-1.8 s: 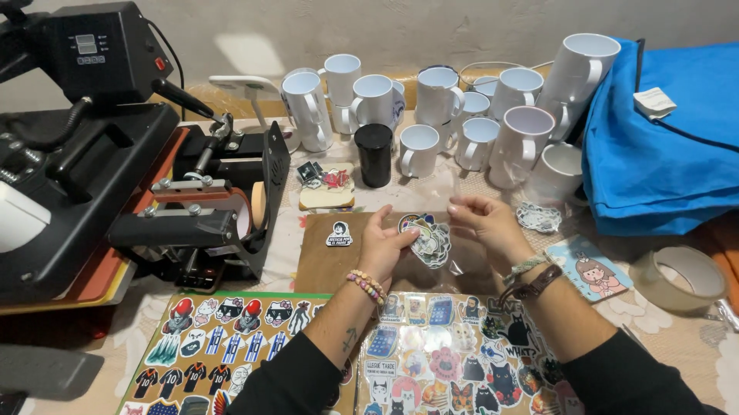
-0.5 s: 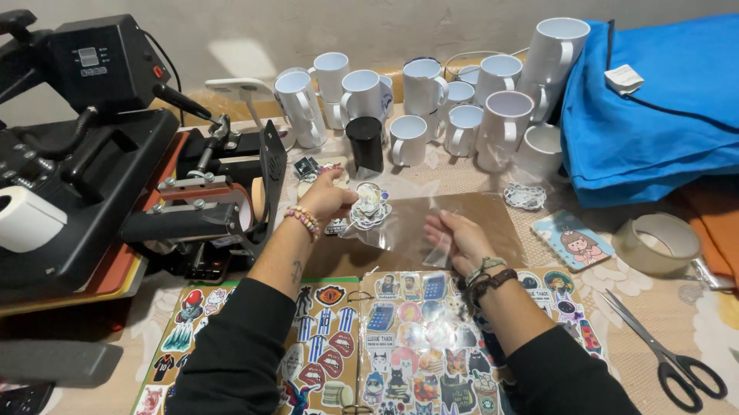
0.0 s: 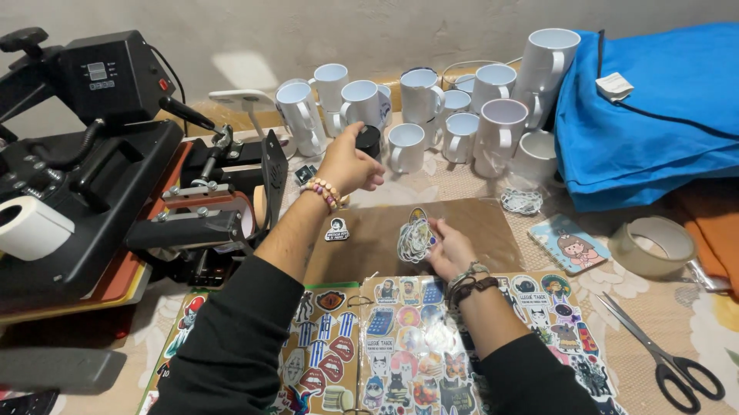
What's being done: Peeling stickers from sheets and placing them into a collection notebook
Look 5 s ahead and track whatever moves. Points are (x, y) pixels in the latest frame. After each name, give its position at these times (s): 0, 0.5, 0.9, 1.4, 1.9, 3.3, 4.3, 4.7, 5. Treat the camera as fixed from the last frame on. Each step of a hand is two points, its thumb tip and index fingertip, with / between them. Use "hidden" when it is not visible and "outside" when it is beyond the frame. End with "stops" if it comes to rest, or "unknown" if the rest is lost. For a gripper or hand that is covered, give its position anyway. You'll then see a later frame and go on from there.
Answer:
bunch of loose stickers: (416, 236) (422, 241) (427, 240) (470, 219) (434, 233) (425, 246) stops
clear plastic bag: (395, 207) (406, 195) (402, 185) (407, 224) (398, 236) (408, 234) stops
left hand: (376, 167)/(361, 129) (397, 133)/(387, 88) (369, 121)/(365, 72) (353, 197)/(328, 172) (367, 215)/(338, 182) (414, 398)/(414, 354) outside (396, 412)/(400, 399) outside/(402, 389)
right hand: (441, 219)/(430, 219) (433, 216)/(418, 222) (425, 217)/(420, 219) (463, 203)/(470, 199) (421, 230)/(428, 214) (431, 401)/(427, 383) outside/(528, 388) (665, 402)/(670, 371) (671, 381)/(664, 349)

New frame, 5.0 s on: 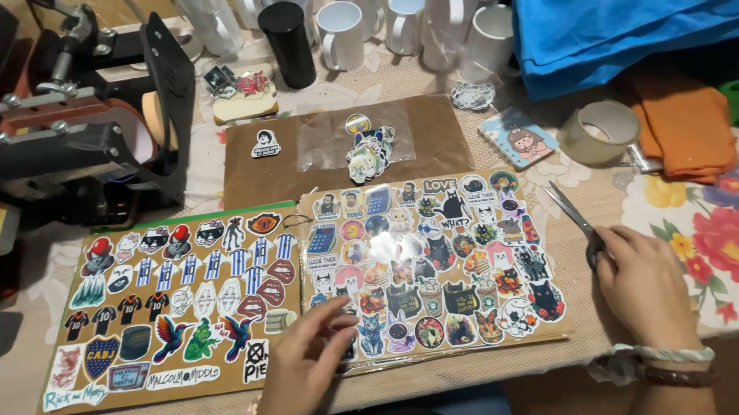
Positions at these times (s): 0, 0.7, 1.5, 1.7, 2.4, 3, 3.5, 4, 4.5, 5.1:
album page with cat and food stickers: (425, 267) (425, 267) (431, 253) (428, 247) (416, 253) (434, 241) (434, 237) (433, 221) (432, 206) (322, 175)
album page with football fan and mate stickers: hidden hidden (533, 325) (533, 325) (533, 325) (533, 325) (533, 325) (533, 325) (533, 325) (411, 300)
black-handled scissors: (591, 235) (592, 233) (605, 247) (610, 252) outside stops
left hand: (353, 334)/(348, 299) (468, 342)/(493, 300) (474, 317)/(459, 252) (463, 304)/(437, 235) (375, 270)/(334, 201) (467, 282)/(504, 258) (478, 285)/(511, 264) (428, 246)/(432, 194) (399, 246)/(393, 186) (276, 277)/(179, 228)
right hand: (602, 256)/(599, 228) (609, 261)/(592, 232) (591, 267)/(596, 237) (594, 262)/(607, 233) (392, 318)/(454, 236) (502, 291)/(492, 237) (490, 242)/(490, 205) (497, 223)/(507, 213) (502, 213)/(498, 196) (411, 169)/(410, 160)

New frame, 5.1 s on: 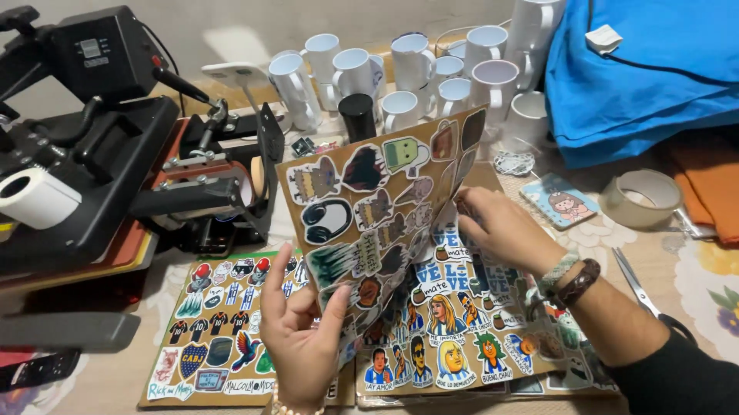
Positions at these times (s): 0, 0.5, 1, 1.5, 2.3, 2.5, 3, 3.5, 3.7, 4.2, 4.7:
album page with cat and food stickers: (383, 219) (393, 218) (398, 215) (414, 221) (403, 213) (400, 210) (399, 212) (391, 209) (381, 206) (328, 202) (286, 213)
album page with football fan and mate stickers: (453, 305) (485, 307) (470, 301) (475, 300) (476, 298) (478, 297) (474, 303) (469, 304) (468, 303) (441, 288) (415, 287)
left hand: (347, 290)/(285, 247) (347, 281)/(284, 247) (364, 279)/(304, 246) (385, 286)/(330, 251) (373, 273)/(319, 239) (370, 270)/(317, 236) (374, 265)/(324, 233) (359, 258)/(306, 230) (349, 257)/(296, 229) (296, 264)/(239, 245) (268, 292)/(194, 286)
right hand: (456, 218)/(456, 211) (470, 212)/(462, 205) (454, 203)/(463, 213) (474, 202)/(466, 212) (455, 221)/(443, 204) (449, 227)/(446, 210) (446, 262)/(458, 265) (445, 266)/(458, 270) (445, 266)/(457, 271) (415, 252)/(426, 262) (397, 245)/(406, 246)

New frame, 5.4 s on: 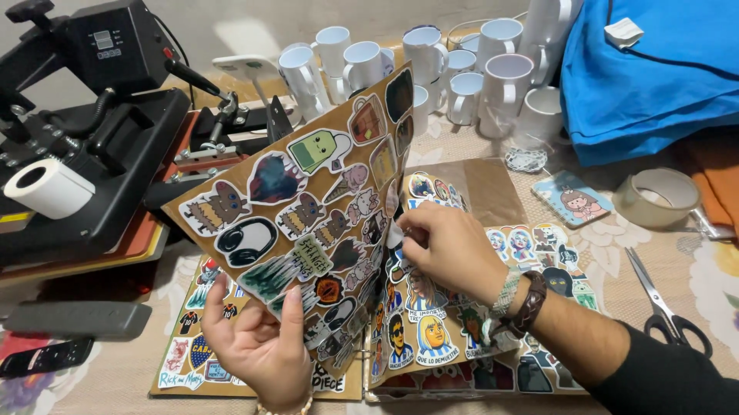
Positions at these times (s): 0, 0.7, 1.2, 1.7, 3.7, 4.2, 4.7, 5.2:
album page with cat and food stickers: (314, 213) (316, 211) (317, 211) (314, 211) (274, 320) (281, 318) (258, 312) (263, 315)
album page with football fan and mate stickers: (425, 294) (425, 293) (425, 296) (427, 296) (471, 298) stops
left hand: (295, 293)/(220, 281) (295, 292)/(224, 282) (296, 292)/(223, 283) (295, 291)/(222, 283) (155, 388)/(160, 386) (177, 363)/(172, 352) (115, 397)/(120, 392) (157, 382)/(116, 388)

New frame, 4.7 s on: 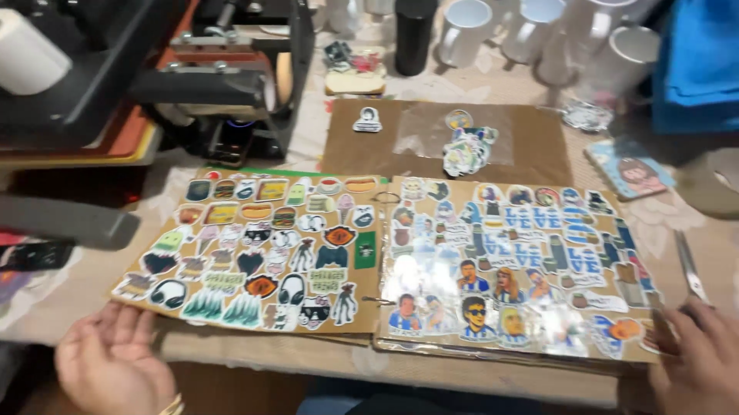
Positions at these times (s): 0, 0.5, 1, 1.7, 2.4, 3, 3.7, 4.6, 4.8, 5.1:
blue and white LOVE sticker: (527, 254) (527, 254) (527, 254) (527, 254) (527, 254) (527, 254) (495, 243) (525, 258) (518, 286) (510, 309)
left hand: (89, 327)/(95, 322) (139, 313)/(90, 315) (173, 305)/(70, 336) (350, 304)/(325, 265) (473, 322)/(496, 235) (463, 283)/(472, 198) (482, 285)/(494, 203) (492, 288)/(498, 222) (472, 301)/(464, 256) (458, 310)/(445, 260)
right hand: (663, 349)/(667, 309) (666, 344)/(681, 315) (661, 295)/(658, 280) (502, 248)/(509, 240) (503, 245)/(515, 243) (512, 232)/(516, 223) (494, 257)/(503, 250) (510, 291)/(528, 289) (506, 313)/(537, 296) (495, 325)/(511, 311)

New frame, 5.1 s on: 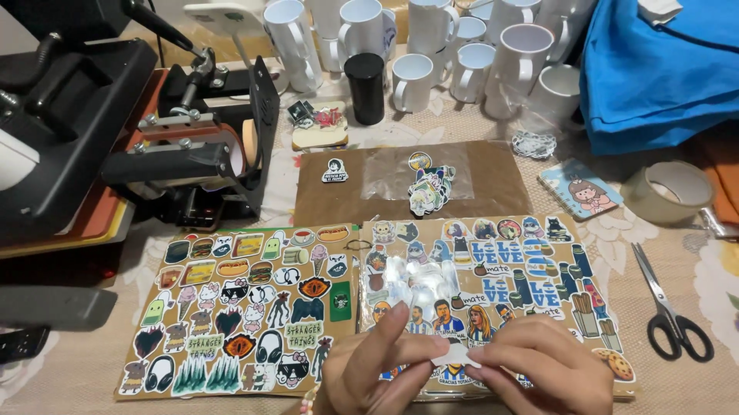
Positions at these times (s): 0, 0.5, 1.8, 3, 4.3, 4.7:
blue and white LOVE sticker: (455, 356) (450, 375) (454, 373) (494, 284) hidden (474, 282)
left hand: (425, 354)/(401, 308) (422, 391)/(429, 375) (448, 377)/(396, 296) (432, 376)/(396, 309) (510, 372)/(484, 282) (386, 349)/(360, 288)
right hand: (464, 366)/(477, 350) (480, 370)/(489, 353) (511, 352)/(483, 353) (492, 272)/(488, 270) (487, 282)/(487, 250) (479, 282)/(486, 264)

